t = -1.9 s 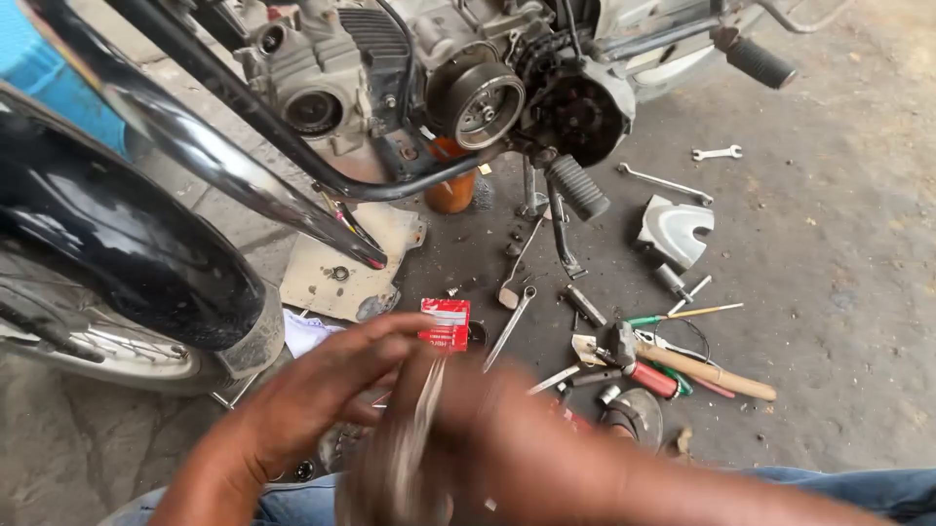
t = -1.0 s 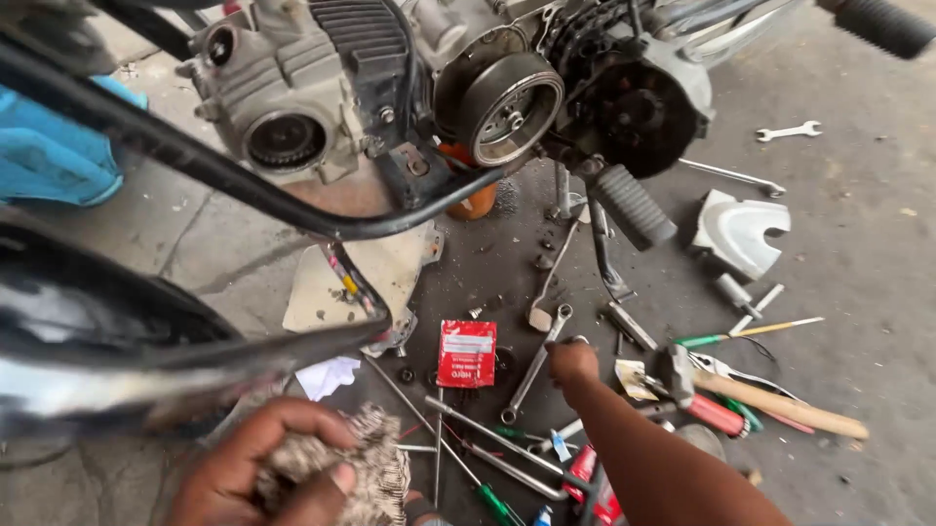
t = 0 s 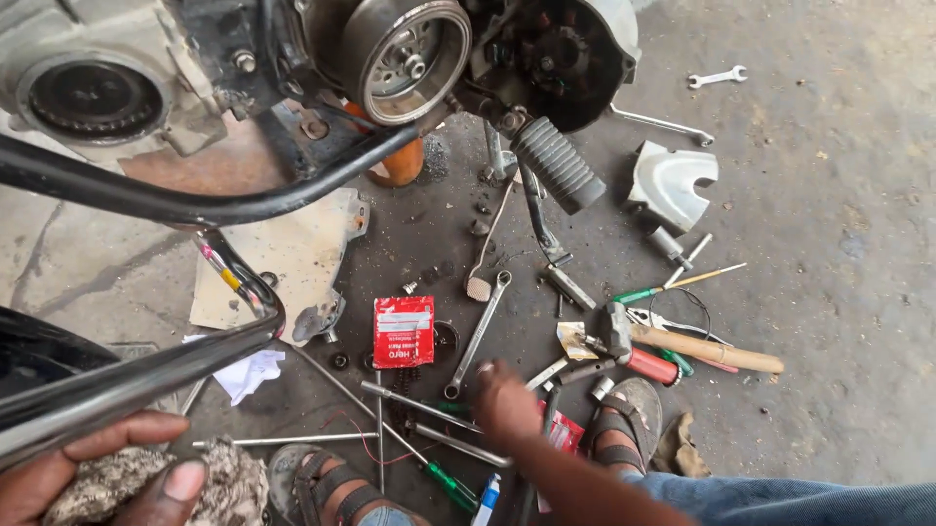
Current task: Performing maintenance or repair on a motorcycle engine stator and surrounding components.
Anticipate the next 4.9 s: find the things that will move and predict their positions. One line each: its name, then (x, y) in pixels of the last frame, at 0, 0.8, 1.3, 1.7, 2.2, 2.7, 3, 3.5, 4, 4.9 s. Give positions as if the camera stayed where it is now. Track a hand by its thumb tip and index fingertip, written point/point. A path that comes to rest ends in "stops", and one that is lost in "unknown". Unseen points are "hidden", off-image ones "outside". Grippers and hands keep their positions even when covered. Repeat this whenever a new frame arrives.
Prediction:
silver offset ring spanner: (541, 378) (529, 304) (473, 331) (469, 165) (462, 46) (345, 26) (430, 68) (450, 60) (335, 1) (433, 74)
dirty patterned rag: (161, 485) (217, 474) hidden hidden hidden hidden hidden hidden hidden hidden
left hand: (204, 461)/(177, 433) (245, 424)/(236, 385) unknown
right hand: (479, 393)/(483, 379) (525, 311)/(527, 311) (470, 269)/(459, 255) (472, 150)/(454, 150) (431, 88)/(423, 112) (387, 109)/(314, 139) (439, 126)/(411, 178) (429, 112)/(426, 152) (398, 98)/(320, 122) (434, 120)/(425, 165)

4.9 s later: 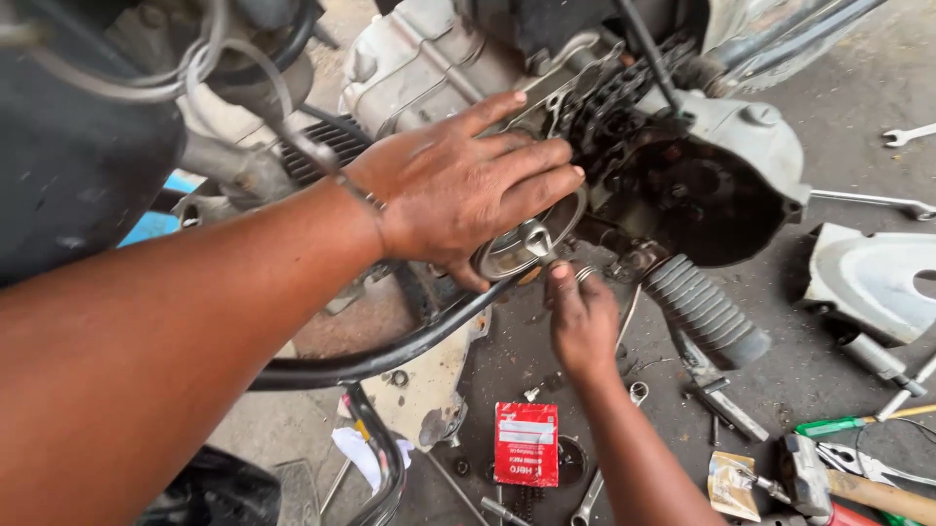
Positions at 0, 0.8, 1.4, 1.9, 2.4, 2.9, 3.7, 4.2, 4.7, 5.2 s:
silver offset ring spanner: (557, 269) (554, 274) (470, 307) (550, 288) (563, 271) (510, 306) (566, 259) (543, 275) stops
right hand: (555, 266)/(546, 303) (572, 274)/(551, 324) (522, 282)/(463, 334) (567, 290)/(550, 339) (562, 274)/(567, 297) (523, 289)/(485, 305) (574, 259)/(575, 302) (542, 271)/(525, 310) (576, 290)/(537, 340) (538, 284)/(512, 326)

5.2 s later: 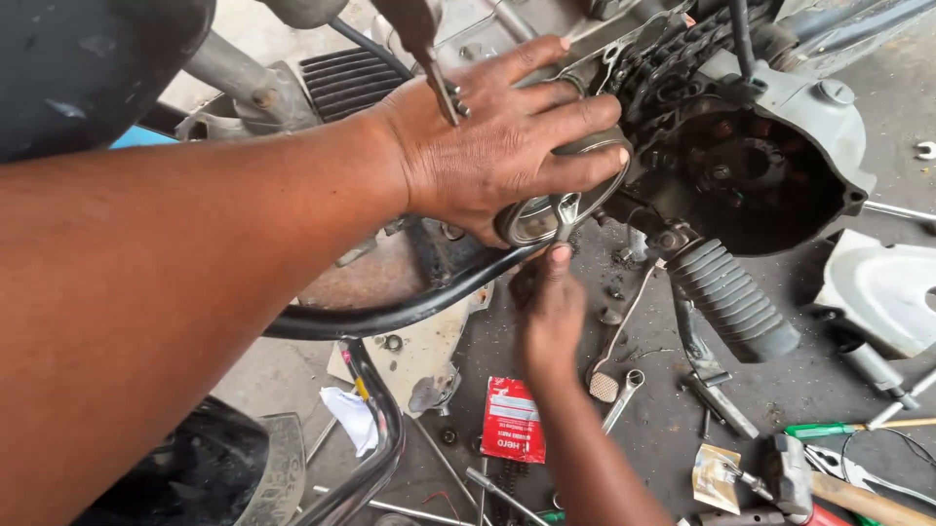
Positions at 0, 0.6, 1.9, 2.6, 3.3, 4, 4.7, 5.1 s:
silver offset ring spanner: (556, 245) (555, 250) (564, 241) (562, 238) (561, 246) (469, 276) (589, 224) (465, 281)
left hand: (499, 249)/(615, 158) (492, 248)/(624, 145) (481, 253)/(611, 138) (493, 261)/(620, 147) (494, 248)/(625, 140) (495, 238)/(625, 133) (495, 246)/(629, 134) (505, 242)/(628, 136)
right hand: (551, 249)/(516, 291) (587, 260)/(543, 306) (586, 236)/(572, 279) (568, 236)/(551, 276) (589, 259)/(551, 313) (558, 236)/(496, 285) (594, 231)/(584, 275) (538, 228)/(464, 269)

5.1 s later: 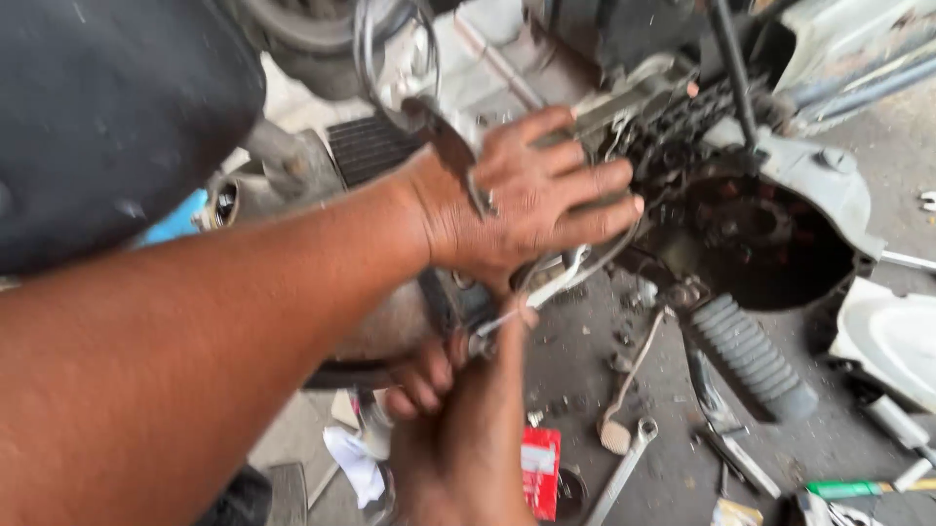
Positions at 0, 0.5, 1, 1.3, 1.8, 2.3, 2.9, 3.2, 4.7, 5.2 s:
silver offset ring spanner: (480, 336) (577, 290) (606, 276) (546, 318) (574, 412) (607, 298) (552, 315) (470, 362) (584, 276) (555, 328)
left hand: (519, 294)/(635, 197) (515, 296)/(639, 200) (518, 304)/(636, 201) (513, 306)/(641, 200) (500, 311)/(632, 201) (488, 319)/(615, 217) (498, 319)/(614, 216) (504, 310)/(622, 218) (500, 308)/(615, 203) (494, 308)/(625, 206)
right hand: (551, 284)/(479, 324) (598, 299)/(576, 348) (613, 273)/(604, 293) (573, 294)/(548, 319) (625, 386)/(540, 407) (612, 309)/(608, 343) (536, 315)/(513, 344) (568, 311)/(502, 339) (577, 283)/(569, 328) (612, 318)/(536, 362)

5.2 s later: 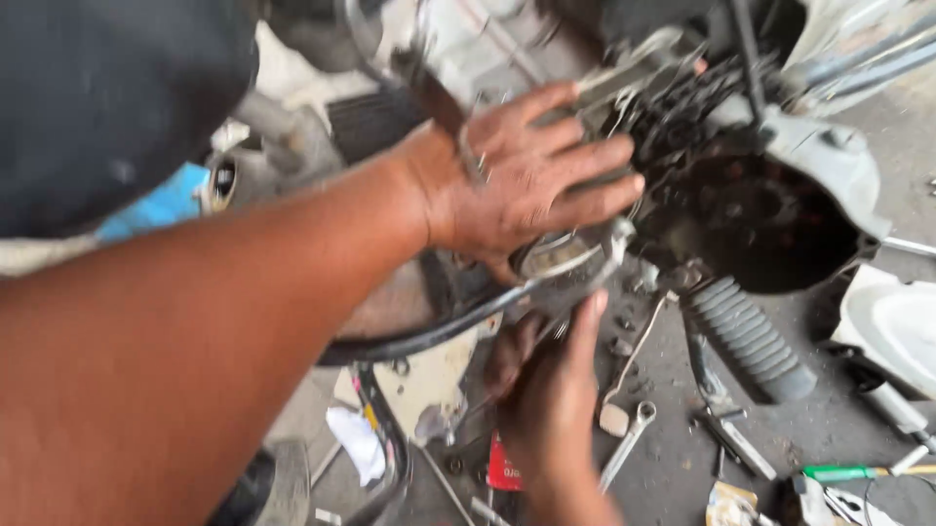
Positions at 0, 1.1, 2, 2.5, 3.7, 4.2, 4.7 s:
silver offset ring spanner: (563, 314) (521, 378) (598, 350) (602, 296) (577, 304) (593, 294) (468, 337)
left hand: (501, 291)/(642, 190) (500, 291)/(628, 206) (494, 309)/(621, 202) (494, 304)/(629, 203) (495, 307)/(628, 204) (497, 305)/(632, 207) (526, 287)/(636, 213)
right hand: (622, 306)/(541, 347) (617, 329)/(518, 366) (595, 362)/(577, 380) (603, 303)/(592, 324) (581, 309)/(577, 346) (606, 291)/(599, 324) (553, 301)/(484, 325)

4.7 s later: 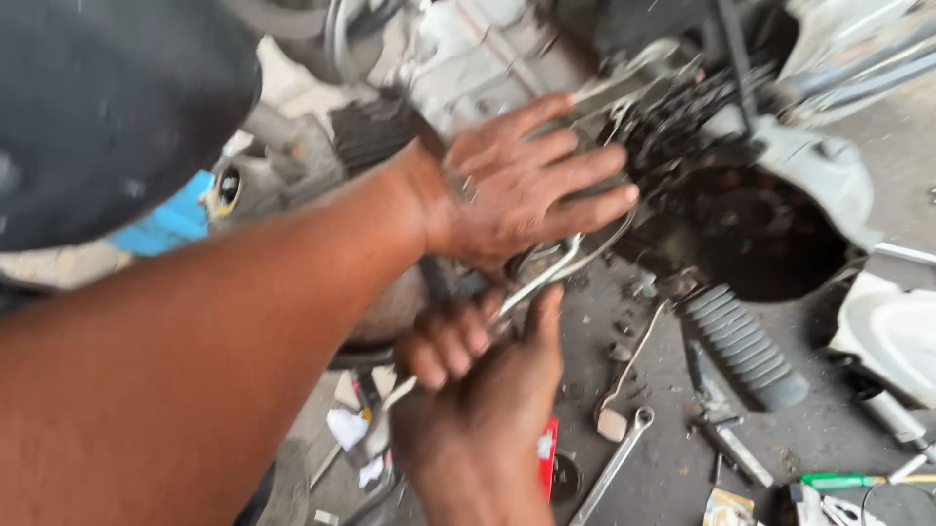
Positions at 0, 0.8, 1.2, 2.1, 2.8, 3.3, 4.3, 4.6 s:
silver offset ring spanner: (475, 330) (589, 291) (593, 263) (582, 267) (581, 307) (540, 309) (564, 302) (593, 269)
left hand: (530, 279)/(639, 200) (503, 301)/(634, 192) (503, 300)/(630, 194) (497, 301)/(623, 193) (502, 304)/(622, 194) (498, 304)/(620, 196) (492, 295)/(616, 191) (499, 299)/(618, 196)
right hand: (559, 291)/(492, 317) (611, 301)/(565, 344) (587, 273)/(576, 311) (576, 269)/(562, 308) (605, 307)/(560, 352) (554, 277)/(519, 313) (600, 300)/(537, 346) (594, 278)/(585, 321)

